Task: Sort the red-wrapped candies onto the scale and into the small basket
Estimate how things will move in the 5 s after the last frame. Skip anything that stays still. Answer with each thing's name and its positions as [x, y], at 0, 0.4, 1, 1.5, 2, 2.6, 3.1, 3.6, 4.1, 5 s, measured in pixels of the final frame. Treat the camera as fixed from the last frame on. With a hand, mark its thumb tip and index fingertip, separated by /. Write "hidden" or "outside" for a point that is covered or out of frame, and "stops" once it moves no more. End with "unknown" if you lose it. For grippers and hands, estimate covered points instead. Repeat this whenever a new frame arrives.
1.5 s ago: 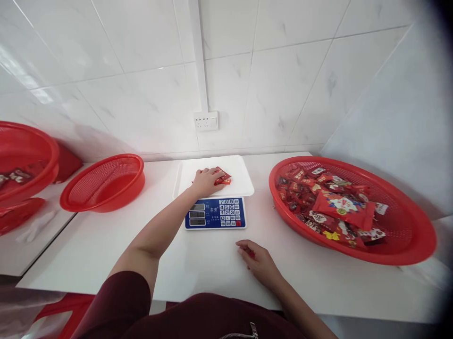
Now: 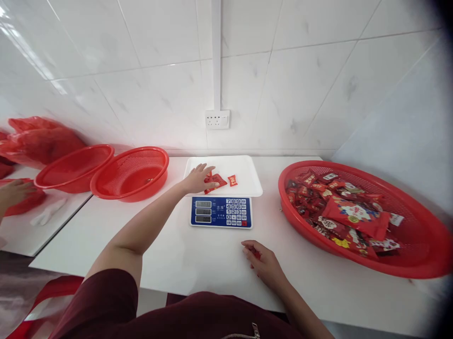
flat red candy packet: [217, 182] [215, 179] [167, 153] [147, 180] stops
small orange-red candy: [232, 180] [232, 180] [232, 180] [233, 182] [176, 157] hidden hidden hidden hidden hidden
handful of red-wrapped candies: hidden hidden hidden hidden hidden hidden [296, 186] [295, 189] [321, 189] [239, 167]
left hand: [217, 183]/[214, 168] [218, 184]/[216, 177] [170, 157]/[168, 152] [224, 181]/[236, 180] [174, 161]/[178, 158] [237, 240]/[242, 240] [240, 252]/[246, 253] [239, 252]/[246, 254] [239, 254]/[247, 256] [238, 257]/[247, 257]
right hand: [244, 249]/[240, 245] [245, 249]/[241, 245] [245, 249]/[240, 245] [246, 248]/[241, 245] [245, 250]/[240, 246] [309, 202]/[299, 196] [282, 197]/[284, 181] [285, 193]/[289, 191] [308, 178]/[311, 177] [231, 156]/[235, 159]

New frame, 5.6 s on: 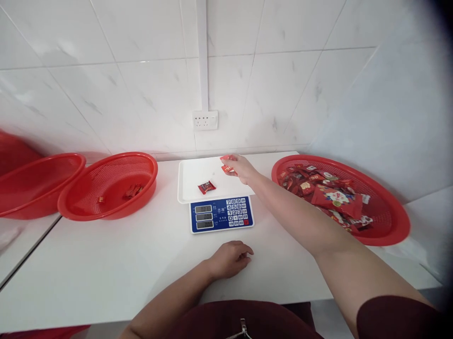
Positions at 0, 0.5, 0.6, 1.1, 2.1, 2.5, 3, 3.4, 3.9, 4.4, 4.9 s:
handful of red-wrapped candies: [229, 166] [226, 162] [226, 160] [226, 163] [221, 182] stops
orange-red candy packet: [229, 170] [224, 168] [222, 186] stops
large red snack packet: [337, 199] [337, 199] [337, 199] [337, 199] [337, 199] [337, 199] [337, 199] [305, 192] [271, 185] [229, 225] [227, 226]
right hand: [220, 160]/[224, 160] [219, 159]/[221, 158] [219, 159]/[221, 158] [220, 160]/[220, 162] [229, 173]/[223, 162] [224, 164]/[229, 152] [271, 163]/[269, 153] unknown

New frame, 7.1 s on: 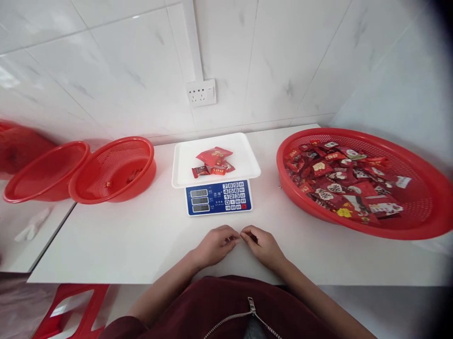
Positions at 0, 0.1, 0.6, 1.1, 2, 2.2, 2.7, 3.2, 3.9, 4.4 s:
orange-red candy packet: [219, 170] [219, 170] [224, 174] [250, 210] hidden hidden hidden hidden hidden hidden
left hand: [235, 239]/[241, 239] [228, 216]/[232, 217] [228, 174]/[222, 175] [245, 207]/[245, 208] [243, 240]/[247, 237] [223, 215]/[227, 212] [204, 179]/[201, 173] [220, 203]/[224, 201] [245, 251]/[243, 252] [242, 243]/[238, 247]
right hand: [243, 233]/[241, 240] [243, 234]/[241, 240] [245, 235]/[242, 242] [247, 239]/[241, 226] [351, 193]/[318, 183] [280, 215]/[273, 209] [253, 227]/[247, 223] [249, 230]/[244, 225] [240, 245]/[229, 237] [241, 243]/[228, 235]

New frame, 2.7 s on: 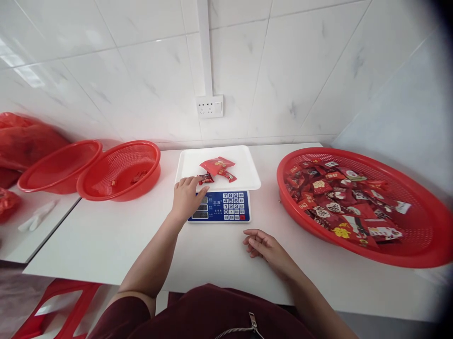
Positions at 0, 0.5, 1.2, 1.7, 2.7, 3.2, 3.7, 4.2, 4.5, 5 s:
orange-red candy packet: hidden hidden hidden hidden [298, 173] [287, 204] [234, 241] [232, 240] [228, 239] [222, 242]
left hand: [206, 186]/[203, 180] [219, 212]/[223, 210] [240, 263]/[238, 264] [238, 254]/[234, 258] [237, 248]/[236, 256] [237, 247]/[239, 245] [235, 242]/[238, 251] [233, 238]/[233, 255] [226, 233]/[226, 256] [230, 243]/[229, 258]
right hand: [250, 239]/[244, 235] [246, 242]/[241, 236] [236, 257]/[225, 247] [236, 254]/[224, 245] [301, 177]/[297, 175] [287, 199]/[278, 200] [238, 243]/[235, 247] [236, 240]/[235, 258] [233, 236]/[232, 252] [229, 242]/[233, 256]

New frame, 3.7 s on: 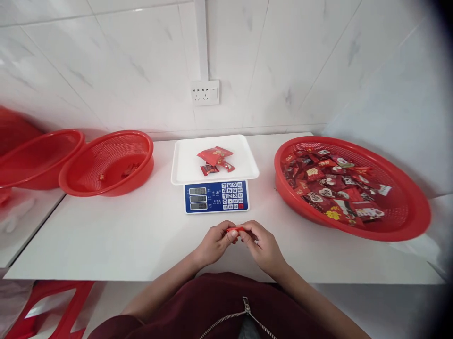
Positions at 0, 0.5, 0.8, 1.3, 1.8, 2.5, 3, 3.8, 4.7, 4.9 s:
orange-red candy packet: [237, 229] [236, 227] [232, 227] [227, 231] [235, 202] [226, 167] stops
left hand: [238, 230]/[240, 238] [236, 225]/[235, 242] [229, 221]/[229, 243] [233, 230]/[232, 245] [217, 220]/[220, 235] [233, 237]/[234, 247] [237, 244]/[236, 246] [235, 239]/[234, 239] stops
right hand: [240, 230]/[236, 235] [238, 227]/[238, 244] [236, 224]/[234, 239] [232, 230]/[235, 242] [240, 199]/[240, 208] [234, 233]/[228, 232] [231, 236]/[227, 241] [236, 224]/[228, 227] [239, 208]/[232, 207] [241, 234]/[233, 238]

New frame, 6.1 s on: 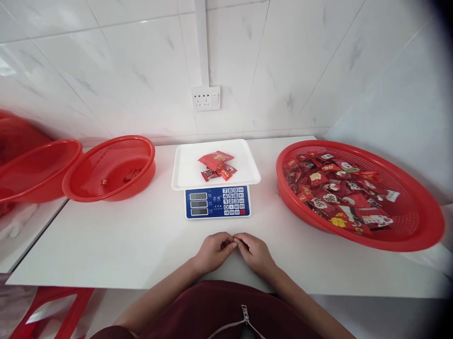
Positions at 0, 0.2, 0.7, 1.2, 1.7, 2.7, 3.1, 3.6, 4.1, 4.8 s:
large red snack packet: [216, 159] [216, 159] [216, 159] [218, 159] [210, 155] [210, 157] [210, 161] [205, 164] stops
small red plastic basket: [35, 171] [35, 171] [35, 171] [35, 171] [35, 171] [35, 171] [35, 171] [35, 171] [82, 171] [126, 177]
left hand: [235, 244]/[237, 247] [235, 243]/[237, 247] [235, 243]/[237, 247] [219, 172]/[218, 167] [200, 160]/[207, 158] [195, 162]/[204, 156] [203, 175]/[211, 167] [196, 187]/[197, 179] [121, 177]/[107, 171] [187, 175]/[182, 163]

